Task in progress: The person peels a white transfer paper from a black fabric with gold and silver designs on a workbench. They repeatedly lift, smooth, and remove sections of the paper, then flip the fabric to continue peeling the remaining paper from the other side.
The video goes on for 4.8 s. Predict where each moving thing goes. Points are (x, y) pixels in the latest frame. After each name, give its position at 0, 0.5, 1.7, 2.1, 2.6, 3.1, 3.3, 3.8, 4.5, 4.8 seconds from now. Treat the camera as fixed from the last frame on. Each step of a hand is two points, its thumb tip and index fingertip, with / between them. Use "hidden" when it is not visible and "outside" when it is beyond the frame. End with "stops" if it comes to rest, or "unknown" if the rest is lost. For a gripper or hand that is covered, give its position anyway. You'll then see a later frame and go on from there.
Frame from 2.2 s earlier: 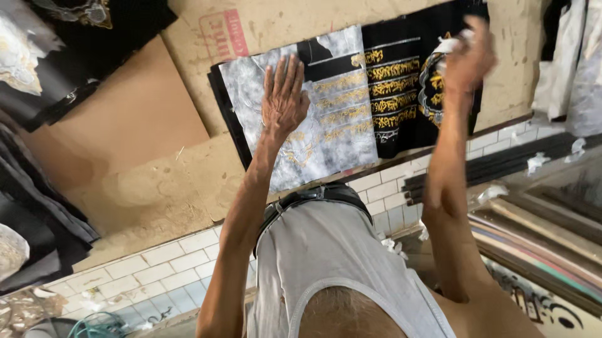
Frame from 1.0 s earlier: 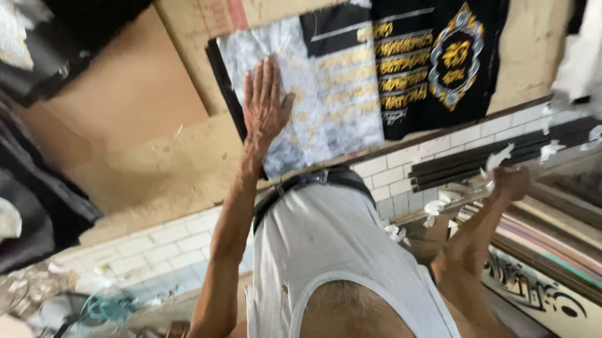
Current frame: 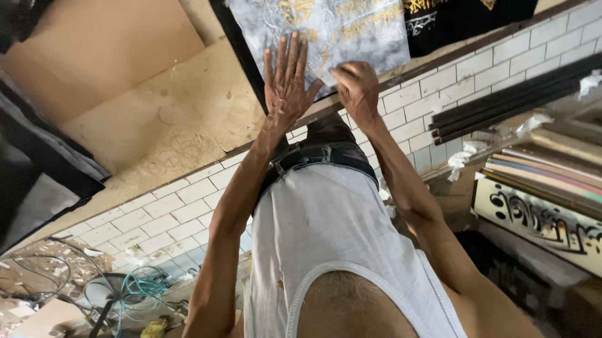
white backing paper sheet: (325, 38) (305, 24) (303, 22) (293, 19) (281, 28) (290, 19) (291, 15) (285, 6) (287, 0) outside
left hand: (327, 79)/(304, 37) (315, 86)/(293, 45) (334, 32)/outside (280, 102)/(256, 54) (257, 118)/(267, 95) (277, 107)/(243, 76) (280, 112)/(245, 78) (273, 110)/(242, 78) (256, 95)/(247, 95) (256, 89)/(249, 89)
right hand: (336, 79)/(333, 69) (562, 45)/(554, 50) (265, 143)/(269, 139) (353, 53)/(352, 58) (299, 156)/(292, 150) (283, 99)/(266, 84) (265, 84)/(259, 77) (251, 60)/(254, 61) (250, 64)/(236, 46) (234, 42)/(211, 30)

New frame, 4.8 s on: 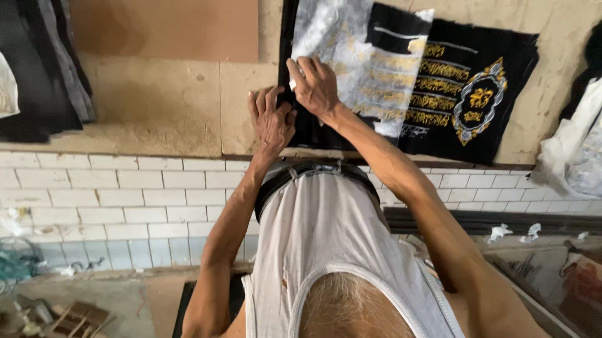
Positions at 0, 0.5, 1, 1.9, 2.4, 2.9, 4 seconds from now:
white backing paper sheet: (356, 66) (361, 72) (353, 74) (360, 75) (355, 70) (358, 72) (359, 81)
left hand: (295, 114)/(290, 111) (299, 119)/(289, 117) (289, 84)/(287, 79) (291, 84)/(290, 81) (294, 85)/(293, 82) (292, 91)/(291, 87) (291, 11)/outside
right hand: (301, 73)/(292, 56) (321, 58)/(320, 41) (293, 84)/(296, 51) (303, 72)/(305, 66) (304, 44)/(301, 25) outside (333, 37)/(336, 35)

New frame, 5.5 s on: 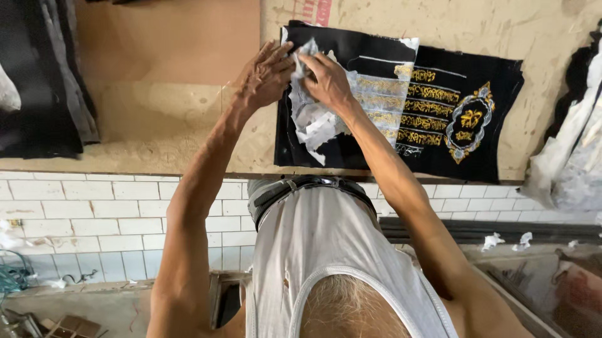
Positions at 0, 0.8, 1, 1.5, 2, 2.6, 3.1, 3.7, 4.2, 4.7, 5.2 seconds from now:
thin white paper strip: hidden (288, 111) (288, 111) (288, 111) (288, 111) (288, 111) (288, 111) (288, 111) (289, 61) stops
left hand: (293, 71)/(308, 57) (293, 100)/(304, 58) (291, 101)/(303, 57) (292, 112)/(306, 74) (288, 147)/(295, 90) (282, 149)/(288, 96) (284, 146)/(287, 118) (297, 140)/(297, 122) (295, 141)/(282, 94) stops
right hand: (300, 77)/(297, 57) (300, 108)/(299, 80) (293, 93)/(294, 85) (324, 135)/(327, 130) (293, 122)/(294, 111) (353, 189)/(352, 187) (331, 135)/(333, 122) (289, 86)/(292, 85) (292, 104)/(291, 81) (296, 73)/(299, 74) (292, 87)/(295, 87)

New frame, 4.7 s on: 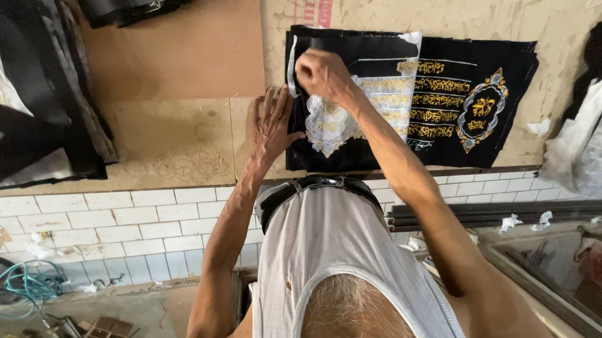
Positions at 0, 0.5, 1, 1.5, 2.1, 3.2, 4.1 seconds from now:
thin white paper strip: (292, 66) (293, 65) (293, 62) (417, 11) (469, 107) (469, 107) (470, 99)
left hand: (304, 140)/(290, 92) (302, 140)/(289, 92) (303, 142)/(291, 92) (302, 137)/(290, 87) (274, 137)/(271, 109) (358, 88)/(359, 53) (340, 99)/(340, 66)
right hand: (299, 71)/(302, 72) (297, 86)/(300, 86) (300, 86)/(301, 88) (414, 9)/(410, 11) (411, 103)/(429, 92) (420, 25)/(415, 24) (470, 65)/(462, 71)

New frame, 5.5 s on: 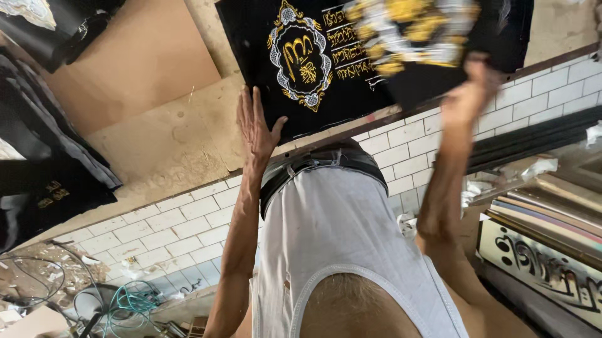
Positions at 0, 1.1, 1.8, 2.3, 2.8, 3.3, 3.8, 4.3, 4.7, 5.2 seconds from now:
black fabric with gold and silver embroidery: (376, 52) (389, 32) outside (450, 24) (341, 28) (438, 19) (444, 19) (364, 25) (356, 40) (356, 40)
white backing paper sheet: hidden hidden hidden hidden (269, 89) (424, 24) (436, 23) (362, 30) (352, 47) (352, 47)
left hand: (285, 118)/(251, 85) (280, 82)/(268, 69) (306, 59)/(283, 19) (289, 63)/(287, 37) (247, 56)/(245, 50) (372, 62)/(369, 17) (382, 20)/(357, 26) (279, 33)/(264, 33) (325, 120)/(320, 70) (310, 107)/(311, 68)
right hand: (467, 65)/(467, 63) (311, 148)/(305, 92) outside unknown

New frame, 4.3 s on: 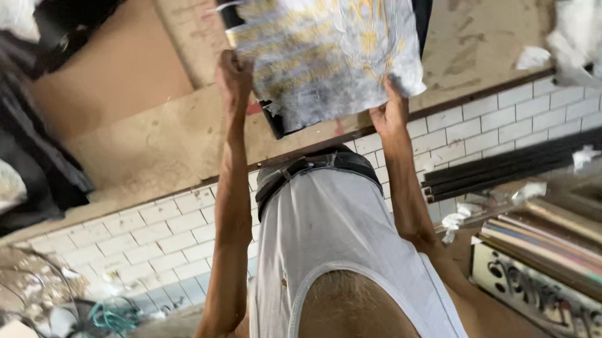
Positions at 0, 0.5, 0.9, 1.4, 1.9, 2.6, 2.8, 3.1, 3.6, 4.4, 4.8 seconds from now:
black fabric with gold and silver embroidery: (325, 47) (309, 58) stops
white backing paper sheet: (327, 52) (314, 66) (314, 66) (311, 80) (321, 80) (315, 65) (305, 57) (313, 51) (310, 50) (311, 36) (311, 36)
left hand: (253, 53)/(239, 53) (296, 132)/(290, 86) (283, 121)/(281, 84) (294, 125)/(287, 84) (290, 144)/(285, 85) (308, 131)/(300, 83) (306, 139)/(300, 85) (321, 117)/(322, 87) (333, 107)/(340, 81) (319, 95)/(315, 58) (265, 36)/(232, 8)
right hand: (391, 77)/(388, 71) (335, 95)/(362, 59) (326, 79)/(338, 55) (291, 137)/(294, 113) (320, 97)/(319, 97) (325, 94)/(327, 99) (378, 60)/(377, 53) (352, 95)/(373, 65) (361, 87)/(354, 75) (330, 77)/(323, 75) (270, 6)/outside

